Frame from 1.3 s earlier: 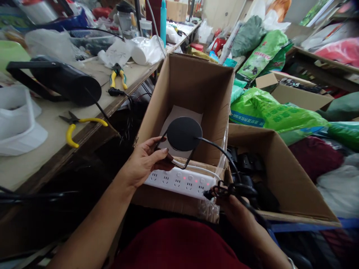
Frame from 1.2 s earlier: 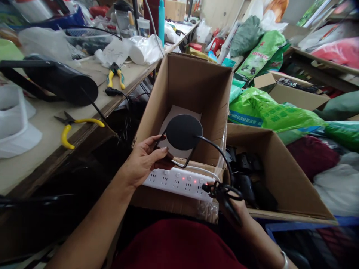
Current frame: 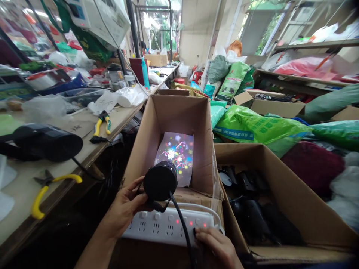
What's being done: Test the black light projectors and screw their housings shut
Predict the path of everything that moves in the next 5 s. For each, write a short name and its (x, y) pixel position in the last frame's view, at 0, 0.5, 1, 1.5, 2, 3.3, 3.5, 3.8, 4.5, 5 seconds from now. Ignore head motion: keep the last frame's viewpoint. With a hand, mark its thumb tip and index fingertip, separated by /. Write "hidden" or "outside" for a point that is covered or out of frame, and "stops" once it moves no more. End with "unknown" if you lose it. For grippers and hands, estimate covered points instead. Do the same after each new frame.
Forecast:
black light projector with bracket and cord: (160, 181) (162, 182) (165, 186) (168, 188) (169, 188) (205, 208) (208, 211) (207, 236) outside hidden
left hand: (152, 193)/(149, 180) (151, 194)/(148, 179) (151, 198)/(150, 181) (151, 201)/(151, 183) (152, 201)/(152, 183) (220, 267)/(186, 193) outside/(195, 199) (205, 268)/(189, 198) (206, 245)/(204, 216) (200, 230)/(195, 209)
right hand: (202, 242)/(195, 241) (201, 241)/(195, 241) (201, 238)/(195, 241) (201, 239)/(196, 244) (200, 239)/(198, 246) (226, 214)/(190, 228) (226, 224)/(202, 242) outside/(213, 225) outside (233, 200)/(232, 196)

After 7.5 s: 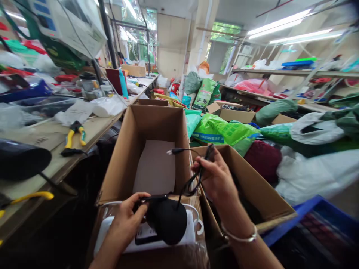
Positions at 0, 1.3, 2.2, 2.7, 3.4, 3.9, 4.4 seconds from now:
black light projector with bracket and cord: (167, 218) (157, 195) (158, 198) (157, 198) (164, 201) (167, 195) (175, 194)
left hand: (152, 200)/(151, 197) (137, 191)/(135, 186) (148, 183)/(145, 178) (147, 183)/(144, 179) (148, 184)/(146, 179) (149, 185)/(146, 180) (170, 205)/(167, 192)
right hand: (200, 163)/(206, 148) (179, 230)/(183, 229) (180, 230)/(181, 234) (179, 229)/(180, 233) (178, 229)/(180, 231) (182, 224)/(184, 225) (185, 208)/(188, 188)

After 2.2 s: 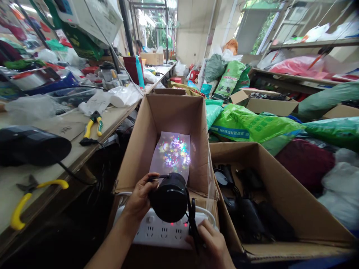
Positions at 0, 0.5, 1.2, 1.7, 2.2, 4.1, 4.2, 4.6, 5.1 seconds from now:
black light projector with bracket and cord: (169, 197) (169, 198) (176, 202) (179, 196) (189, 199) hidden hidden hidden hidden
left hand: (160, 182)/(157, 175) (158, 182)/(156, 176) (160, 183)/(158, 176) (160, 184)/(157, 177) (183, 212)/(180, 196) unknown
right hand: (192, 236)/(193, 240) (192, 235)/(192, 239) (191, 235)/(192, 236) (196, 232)/(197, 232) (200, 220)/(205, 193) unknown

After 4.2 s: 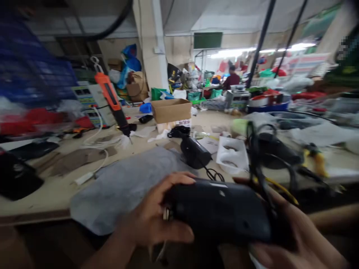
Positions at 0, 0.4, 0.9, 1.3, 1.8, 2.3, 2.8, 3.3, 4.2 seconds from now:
black light projector with bracket and cord: (220, 211) (143, 165) (139, 167) (143, 169) (145, 167) (145, 167) (146, 168) (146, 169) (132, 171)
orange and black electric screwdriver: (111, 100) (111, 100) (101, 102) (108, 98) (129, 86) (122, 85) (121, 87) (119, 84) (120, 64)
left hand: (196, 239)/(191, 182) (132, 172)/(131, 162) (143, 180)/(140, 162) (142, 183)/(140, 161) (140, 183)/(140, 160) (140, 184)/(139, 161) (141, 184)/(140, 161) (142, 185)/(141, 162) (118, 167)/(130, 164)
right hand: (241, 213)/(235, 181) (151, 141)/(162, 124) (102, 118)/(117, 103) (109, 116)/(117, 102) (116, 97)/(123, 88) (105, 96)/(115, 98) (105, 100)/(116, 102) (103, 102)/(115, 103) (100, 89)/(113, 95)

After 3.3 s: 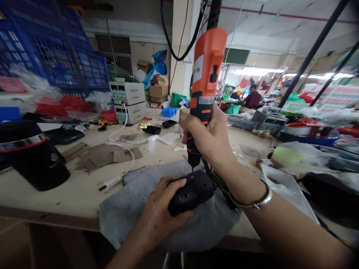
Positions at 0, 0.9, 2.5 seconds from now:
black light projector with bracket and cord: (191, 193) (180, 195) (181, 196)
orange and black electric screwdriver: (204, 96) (251, 79) (196, 97)
left hand: (185, 212)/(186, 184) (165, 187)/(176, 184) (180, 212)/(177, 185)
right hand: (180, 114)/(193, 118) (209, 105)/(219, 114) (171, 114)/(186, 117)

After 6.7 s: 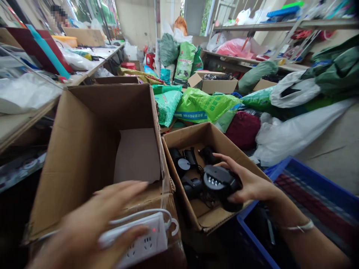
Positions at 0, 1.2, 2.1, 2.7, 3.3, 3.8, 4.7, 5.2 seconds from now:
black light projector with bracket and cord: (223, 186) (146, 179) (102, 195) (93, 204) (102, 201) (119, 205) (143, 239) (152, 234)
left hand: (162, 229)/(159, 186) (117, 222)/(105, 209) (48, 259)/(44, 240) (61, 236)/(67, 226) (67, 235)/(67, 221) (97, 247)/(96, 229) outside/(107, 228) outside/(124, 214)
right hand: (227, 198)/(213, 156) (187, 216)/(185, 207) (143, 251)/(144, 254) (147, 247)/(147, 255) (148, 246)/(145, 257) (145, 230)/(154, 191) (161, 267)/(152, 213) (171, 238)/(145, 245)

